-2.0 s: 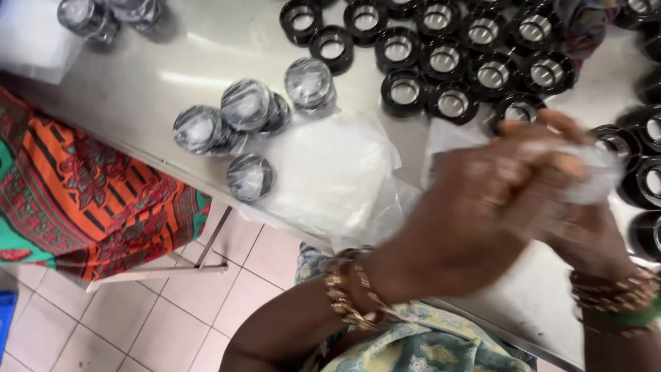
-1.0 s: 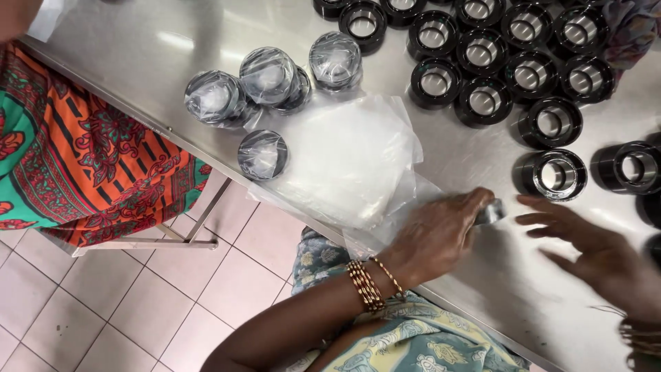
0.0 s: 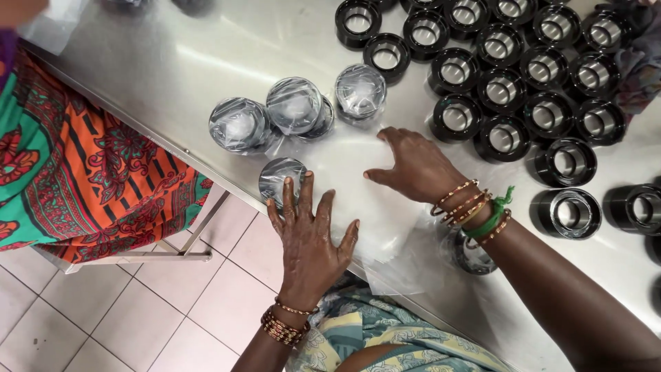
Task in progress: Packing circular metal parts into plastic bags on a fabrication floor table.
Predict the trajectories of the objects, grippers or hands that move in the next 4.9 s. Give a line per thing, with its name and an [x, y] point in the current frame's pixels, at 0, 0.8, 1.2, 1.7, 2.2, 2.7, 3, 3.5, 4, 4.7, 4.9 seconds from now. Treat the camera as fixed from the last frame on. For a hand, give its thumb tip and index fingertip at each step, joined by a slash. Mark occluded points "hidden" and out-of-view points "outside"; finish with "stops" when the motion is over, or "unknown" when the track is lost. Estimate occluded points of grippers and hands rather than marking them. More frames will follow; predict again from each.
stack of clear plastic bags: [362, 196] [397, 181] [438, 195] [412, 217] [395, 224] [401, 242] [383, 217] [386, 187] stops
black metal ring: [569, 213] [569, 213] [569, 213] [569, 213] [569, 213] [569, 213] [569, 213] [575, 199] [578, 193] [416, 202] [412, 200]
left hand: [356, 223]/[331, 192] [354, 221]/[321, 182] [416, 221]/[398, 222] [389, 168]/[394, 180] [425, 192]/[432, 205] [478, 172]/[470, 157] [444, 217]/[440, 177] [433, 240]/[423, 201] [413, 218]/[403, 227] [395, 191]/[392, 211] [399, 197]/[394, 217]
right hand: [367, 178]/[383, 137] [400, 162]/[414, 137] [466, 190]/[469, 173] [451, 171]/[452, 182] [428, 187]/[423, 208] [561, 194]/[523, 209] [486, 277]/[501, 225] [528, 215]/[591, 174] [550, 199]/[589, 182] [433, 189]/[427, 193] [414, 193]/[428, 190]

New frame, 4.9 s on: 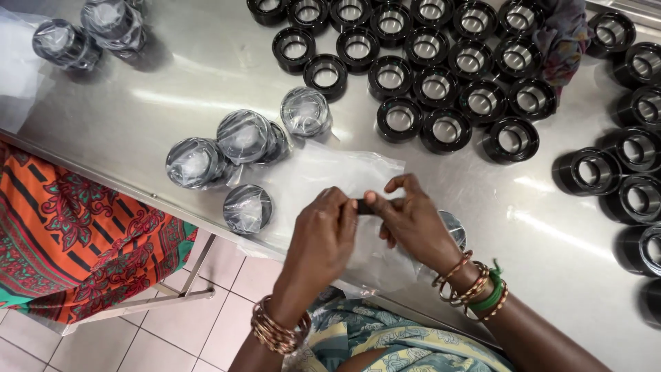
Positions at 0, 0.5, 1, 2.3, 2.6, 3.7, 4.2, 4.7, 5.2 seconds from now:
black metal ring: [367, 206] [371, 232] [372, 197] [307, 107] stops
black metal ring: [399, 119] [399, 119] [399, 119] [425, 129] [400, 218] [384, 211] [381, 210] [420, 153] [417, 180]
left hand: [354, 205]/[353, 225] [362, 213]/[356, 200] [385, 179]/[384, 176] [382, 229]/[364, 241] [368, 210]/[366, 234] [353, 222]/[354, 238] [356, 204]/[351, 219] [371, 150]/[369, 170] [387, 152]/[394, 166]
right hand: [371, 198]/[387, 193] [373, 206]/[363, 197] [366, 219]/[360, 205] [427, 126]/[424, 109] [425, 195]/[387, 205] [381, 192]/[392, 181] [367, 204]/[382, 188] [440, 166]/[395, 152] [424, 230]/[456, 123]

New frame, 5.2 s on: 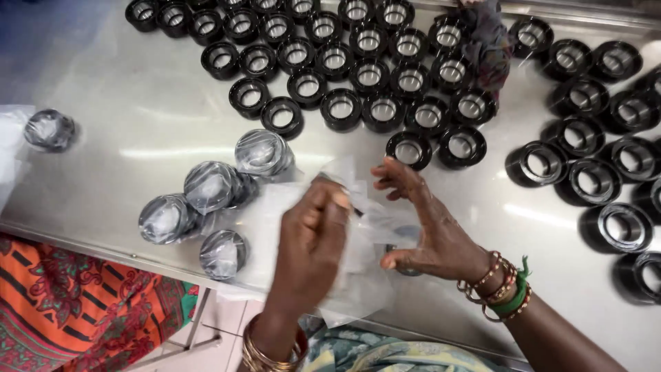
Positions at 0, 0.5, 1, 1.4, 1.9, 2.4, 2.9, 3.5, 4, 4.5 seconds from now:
black metal ring: [351, 209] [365, 246] [344, 193] [315, 130] [305, 141] [305, 141] [305, 141] [305, 141] hidden hidden
black metal ring: [341, 110] [341, 110] [341, 110] [342, 107] [339, 111] [349, 237] [312, 237] [336, 232] [310, 131] [303, 144]
left hand: [330, 184]/[340, 194] [308, 246]/[302, 222] [366, 205]/[357, 182] [323, 153]/[327, 125] [350, 273]/[353, 276] [331, 236]/[340, 256] [317, 239]/[320, 262] [311, 214]/[334, 206] [324, 145]/[324, 123] [363, 288]/[361, 248]
right hand: [378, 250]/[390, 147] [365, 217]/[345, 215] [352, 230]/[343, 202] [348, 136]/[341, 93] [337, 138]/[338, 88] [370, 228]/[358, 230] [365, 237]/[375, 162] [338, 241]/[323, 231] [380, 141]/[388, 100] [364, 137]/[387, 94]

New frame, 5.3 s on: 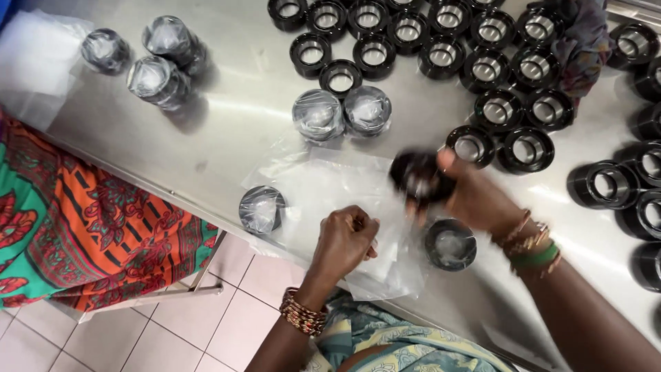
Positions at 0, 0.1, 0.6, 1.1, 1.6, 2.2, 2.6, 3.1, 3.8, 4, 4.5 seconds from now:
black metal ring: [420, 177] [390, 219] [393, 221] [397, 223] [378, 103] [375, 115] stops
black metal ring: [470, 148] [470, 148] [470, 148] [470, 148] [471, 152] [465, 173] [433, 205] [390, 228] [364, 242] [358, 251] [237, 155]
left hand: [376, 224]/[374, 235] [363, 216]/[368, 231] [368, 218]/[370, 241] [364, 196]/[396, 191] [382, 118]/[392, 99] [388, 269]/[387, 238] [379, 231]/[368, 250] [360, 228]/[360, 246] [336, 236]/[361, 228] [338, 213]/[363, 217] [242, 170]/[231, 144]
right hand: [435, 161]/[400, 168] [401, 205]/[380, 216] [392, 217]/[397, 183] [387, 208]/[377, 194] [462, 183]/[468, 134] [456, 207]/[449, 148] [459, 201]/[409, 195] [373, 227]/[391, 215] [343, 237]/[345, 202] [344, 256]/[335, 234] [473, 141]/[502, 95]

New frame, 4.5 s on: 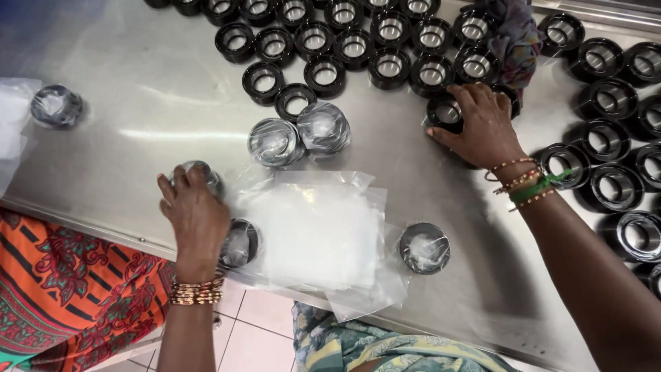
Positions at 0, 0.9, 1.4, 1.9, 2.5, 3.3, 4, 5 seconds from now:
black metal ring: [447, 112] [365, 229] [361, 228] [344, 232] [348, 260] [194, 181] hidden hidden
black metal ring: [484, 145] [484, 145] [484, 145] [484, 145] [484, 145] [484, 145] [495, 141] [357, 226]
left hand: [208, 193]/[192, 169] [347, 239]/[349, 256] [348, 238]/[347, 259] [317, 228]/[322, 242] [314, 262]/[300, 240] [184, 187]/[183, 161] [364, 253]/[360, 229] [330, 222]/[337, 236]
right hand: [432, 134]/[452, 87] [388, 209]/[372, 221] [383, 209]/[367, 216] [336, 229]/[357, 221] [339, 218]/[328, 227] [497, 166]/[524, 139] [466, 156]/[515, 115] [366, 216]/[367, 216]

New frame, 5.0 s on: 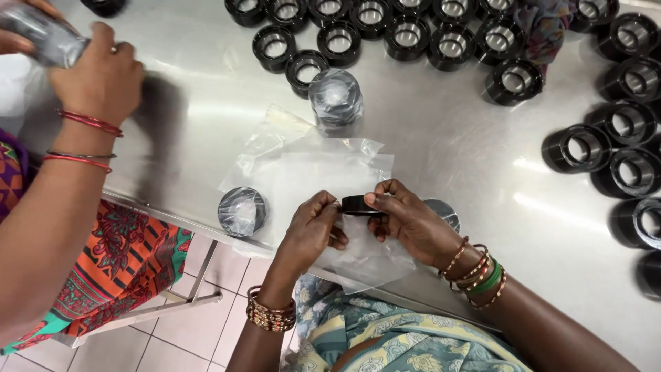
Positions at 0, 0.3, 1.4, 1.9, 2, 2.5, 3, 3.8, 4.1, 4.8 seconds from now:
black metal ring: [362, 205] [355, 214] [258, 171] [208, 179] [208, 179] [208, 179] [208, 179] [208, 179] hidden hidden
black metal ring: [514, 81] [514, 81] [514, 81] [520, 90] [518, 88] [485, 132] [392, 216] [369, 237] [359, 246] [197, 165]
left hand: [335, 203]/[342, 216] [348, 212]/[346, 228] [255, 181]/[253, 164] [319, 222]/[296, 191] [378, 259]/[365, 227] [385, 255]/[385, 251] [369, 223]/[362, 248] [365, 254]/[367, 266] [334, 216]/[357, 194] [202, 184]/[190, 149]
right hand: [372, 197]/[373, 198] [371, 193]/[381, 190] [411, 153]/[414, 121] [488, 100]/[550, 67] [490, 95]/[541, 63] [464, 143]/[500, 115] [410, 201]/[385, 199] [374, 253]/[357, 228] [367, 222]/[342, 212] [444, 99]/[470, 59]

